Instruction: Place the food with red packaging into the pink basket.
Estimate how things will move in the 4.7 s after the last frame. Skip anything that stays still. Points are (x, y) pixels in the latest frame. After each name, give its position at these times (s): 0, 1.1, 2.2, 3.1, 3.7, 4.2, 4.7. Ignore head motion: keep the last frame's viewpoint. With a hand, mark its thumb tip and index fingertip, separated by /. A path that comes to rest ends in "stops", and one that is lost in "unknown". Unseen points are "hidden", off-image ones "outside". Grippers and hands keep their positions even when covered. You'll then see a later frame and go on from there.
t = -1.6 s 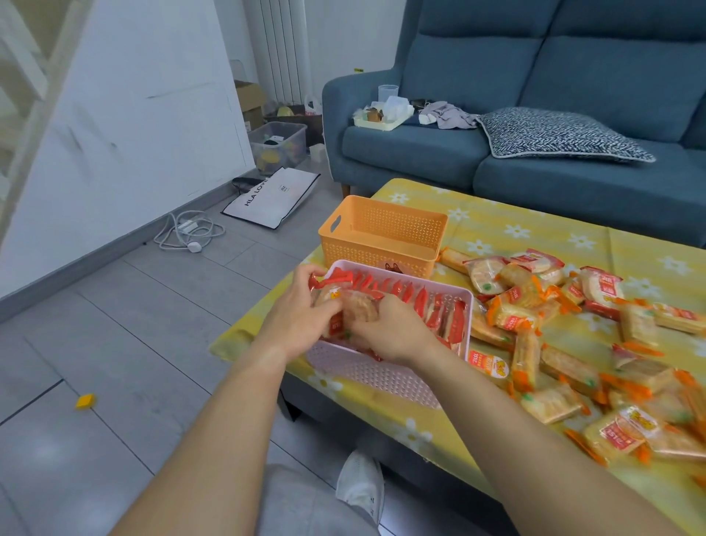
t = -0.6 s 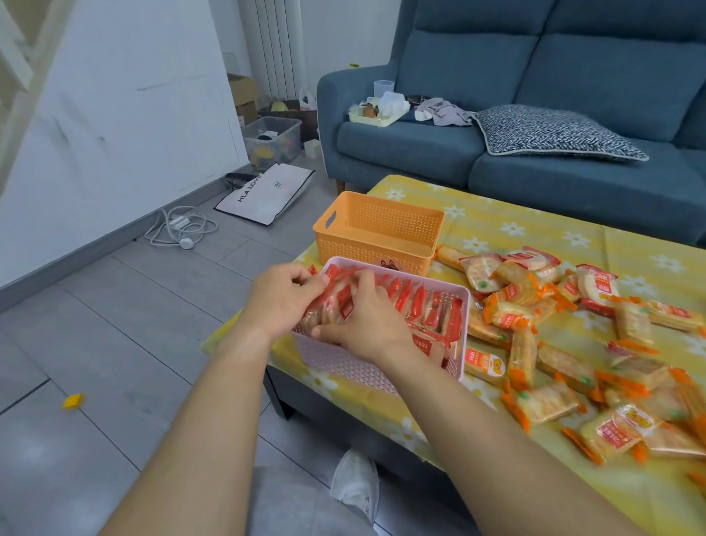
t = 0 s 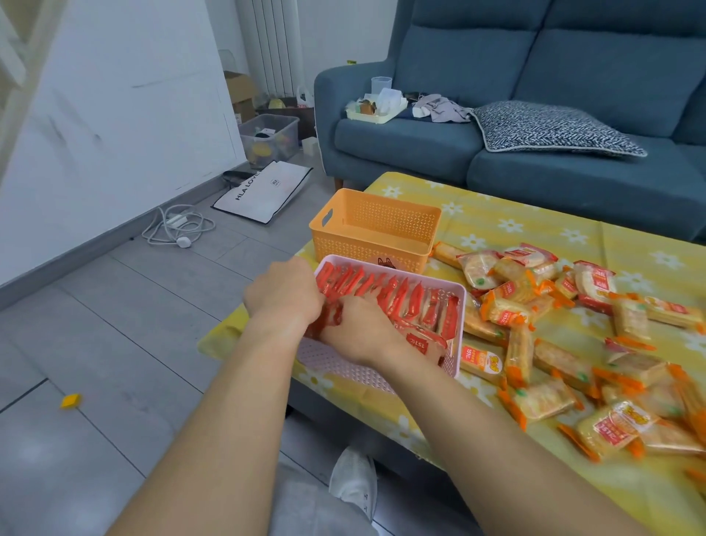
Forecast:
red rice cracker packet: (327, 315) (336, 331) (353, 333) hidden hidden hidden hidden
left hand: (315, 292)/(307, 287) (327, 325)/(319, 310) (342, 321)/(333, 315) (361, 299)/(375, 307) (575, 333)/(574, 339) (675, 395)/(635, 360) (637, 358)/(607, 335)
right hand: (326, 330)/(337, 341) (383, 353)/(388, 351) (408, 331)/(424, 318) (386, 341)/(349, 343) (666, 345)/(643, 338) (705, 416)/(689, 386) (646, 378)/(664, 350)

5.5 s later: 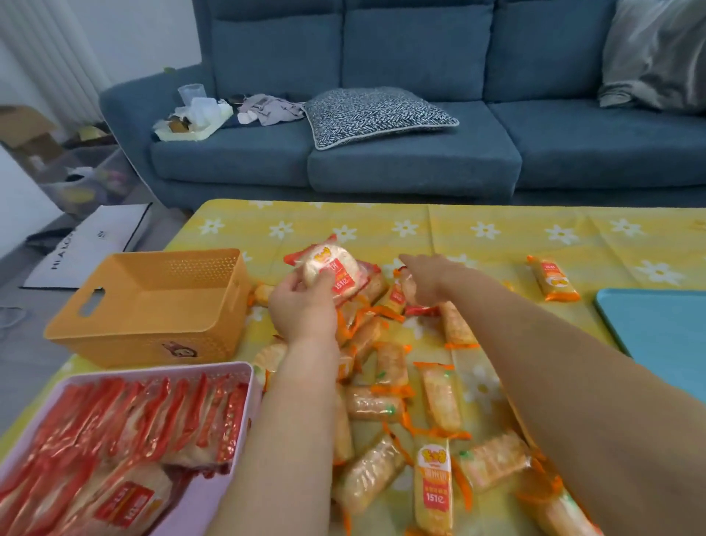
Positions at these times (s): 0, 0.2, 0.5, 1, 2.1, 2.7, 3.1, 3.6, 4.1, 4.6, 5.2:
red rice cracker packet: (331, 271) (296, 275) (310, 292) (278, 343) (53, 396) (52, 469) (6, 499) outside outside (16, 459) hidden
red rice cracker packet: (415, 293) (422, 281) (350, 268) (342, 285) (70, 374) (128, 437) (102, 462) (108, 477) (138, 466) (170, 406) (133, 444)
red rice cracker packet: (351, 277) (351, 277) (341, 284) (323, 295) hidden hidden hidden hidden hidden hidden hidden
left hand: (331, 271)/(323, 267) (298, 262)/(293, 271) (311, 286)/(307, 292) (288, 334)/(274, 333) outside/(122, 351) (56, 481)/(2, 453) (20, 494)/outside (102, 488)/(53, 467) (133, 483)/(104, 493) (44, 462)/outside (61, 476)/(86, 462)
right hand: (415, 293)/(404, 254) (414, 271)/(416, 267) (353, 260)/(358, 262) (338, 289)/(343, 264) (3, 434)/(61, 319) (125, 499)/(173, 370) (125, 490)/(95, 405) (151, 466)/(107, 427) (159, 485)/(125, 444) (188, 398)/(193, 364) (142, 435)/(134, 395)

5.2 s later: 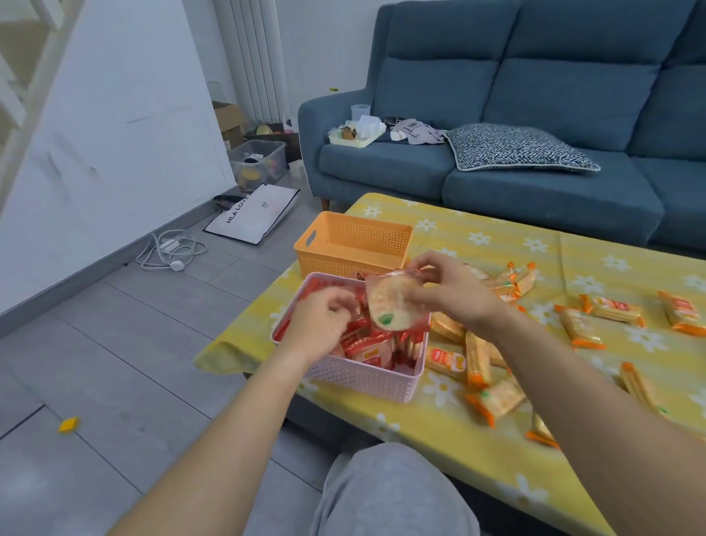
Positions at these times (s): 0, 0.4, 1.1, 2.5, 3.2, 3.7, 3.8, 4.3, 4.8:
red rice cracker packet: (394, 301) (401, 308) (390, 299) (390, 299) (381, 299) (375, 289) (365, 282) (386, 326) hidden
red rice cracker packet: hidden hidden hidden hidden hidden (399, 309) (399, 309) (436, 274) (409, 332)
left hand: (345, 309)/(357, 307) (394, 347)/(369, 334) (351, 340)/(340, 344) (366, 338)/(363, 334) (383, 339)/(387, 342) (380, 285)/(358, 269) (369, 279)/(352, 265) (386, 321)/(377, 309) (379, 343)/(376, 334)
right hand: (405, 295)/(404, 274) (416, 309)/(414, 295) (386, 336)/(387, 322) (396, 327)/(399, 322) (390, 296)/(398, 268) (393, 284)/(388, 274) (406, 270)/(405, 260) (454, 289)/(444, 273) (423, 323)/(419, 322)

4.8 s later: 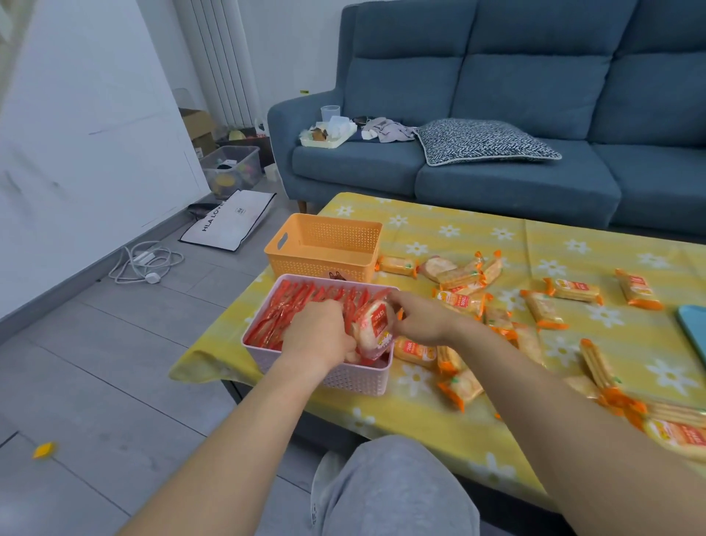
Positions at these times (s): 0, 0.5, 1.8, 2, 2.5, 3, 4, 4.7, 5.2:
red rice cracker packet: (374, 325) (362, 339) hidden hidden hidden hidden hidden hidden hidden
red rice cracker packet: (439, 269) (439, 269) (439, 269) (446, 265) (467, 253) (525, 343) (425, 318) (373, 307) (368, 319)
left hand: (349, 339)/(346, 330) (364, 317)/(367, 326) (437, 268)/(440, 257) (437, 273)/(451, 259) (488, 268)/(453, 247) (532, 327)/(543, 338) (433, 311)/(423, 298) (382, 314)/(371, 301) (374, 306)/(379, 308)
right hand: (390, 316)/(387, 315) (380, 333)/(379, 312) (465, 268)/(465, 245) (455, 268)/(457, 266) (541, 296)/(536, 288) (542, 327)/(531, 330) (464, 329)/(464, 304) (383, 328)/(377, 292) (372, 340)/(379, 338)

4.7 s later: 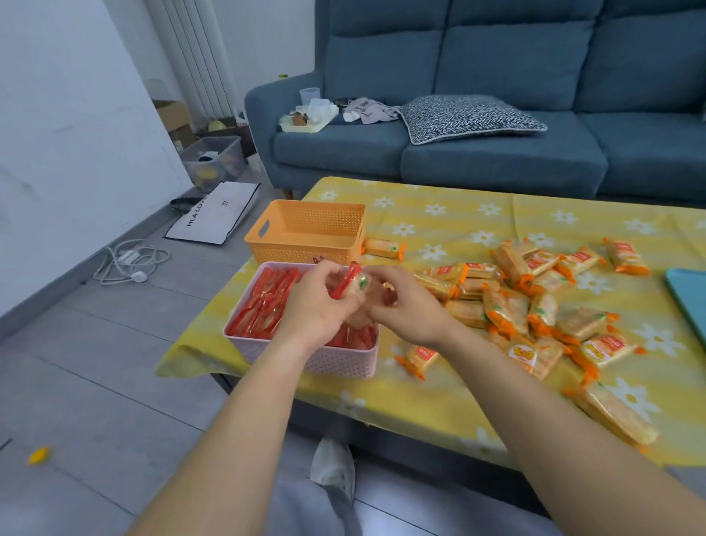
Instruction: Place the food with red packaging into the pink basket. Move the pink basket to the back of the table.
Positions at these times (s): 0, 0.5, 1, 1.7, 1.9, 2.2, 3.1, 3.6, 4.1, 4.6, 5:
pink plastic basket: (307, 320) (307, 320) (307, 320) (307, 320) (307, 320) (307, 320) (317, 318) (318, 247) (390, 158) (362, 196) (348, 225)
orange plastic basket: (307, 231) (307, 231) (307, 231) (307, 231) (307, 231) (307, 231) (307, 231) (305, 235) (303, 239) (315, 263) (315, 290)
red rice cracker packet: (355, 290) (350, 301) (364, 312) (365, 316) (365, 324) (366, 327) hidden hidden hidden hidden hidden
left hand: (364, 295)/(353, 282) (355, 287)/(362, 290) (371, 313)/(365, 296) (376, 315)/(363, 304) (378, 323)/(364, 306) (377, 331)/(357, 312) (268, 288)/(249, 289) (209, 246)/(233, 247) (346, 256)/(343, 259) (341, 282)/(344, 288) (339, 338)/(338, 333)
right hand: (367, 310)/(359, 274) (354, 322)/(362, 320) (384, 314)/(380, 315) (393, 310)/(385, 325) (368, 298)/(380, 321) (362, 317)/(373, 326) (363, 313)/(371, 316) (394, 243)/(380, 262) (436, 169)/(424, 179) (402, 191)/(400, 206) (398, 219)/(393, 238)

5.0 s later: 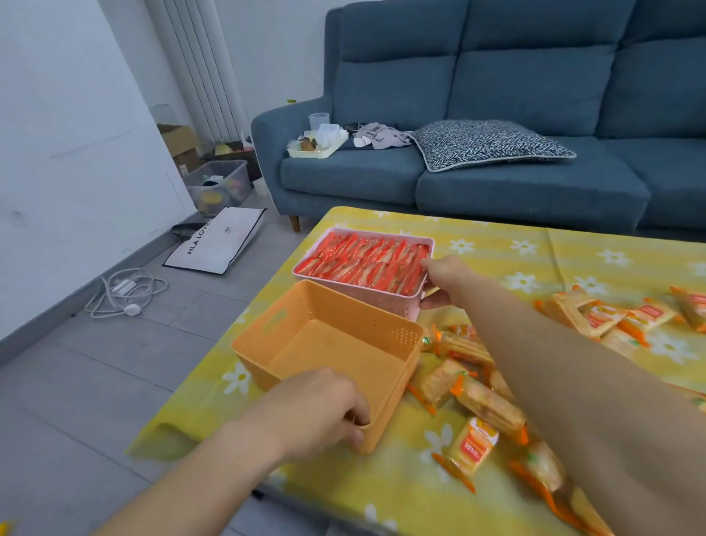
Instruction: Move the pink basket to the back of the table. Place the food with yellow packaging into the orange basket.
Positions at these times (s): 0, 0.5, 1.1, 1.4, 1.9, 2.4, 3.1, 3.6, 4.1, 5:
orange plastic basket: (328, 356) (322, 375) (316, 375) (316, 375) (316, 375) (316, 375) (316, 375) (331, 385) (387, 460) (389, 464)
bunch of yellow snack packets: hidden hidden hidden (502, 411) (548, 445) (604, 486) (470, 344) (367, 449) stops
left hand: (362, 436)/(359, 425) (382, 464)/(375, 436) (518, 494)/(484, 389) (506, 476)/(467, 375) (495, 454)/(470, 379) (598, 451)/(534, 410) (480, 326)/(429, 300) (273, 359)/(251, 334) (296, 382)/(294, 374) (322, 398)/(330, 364)
right hand: (425, 264)/(419, 285) (416, 378)/(421, 347) (552, 378)/(544, 330) (521, 450)/(533, 398) (582, 391)/(591, 355) (635, 491)/(638, 487) (471, 362)/(477, 336) (387, 381)/(396, 385) (397, 410)/(405, 401) (362, 397)/(324, 358)

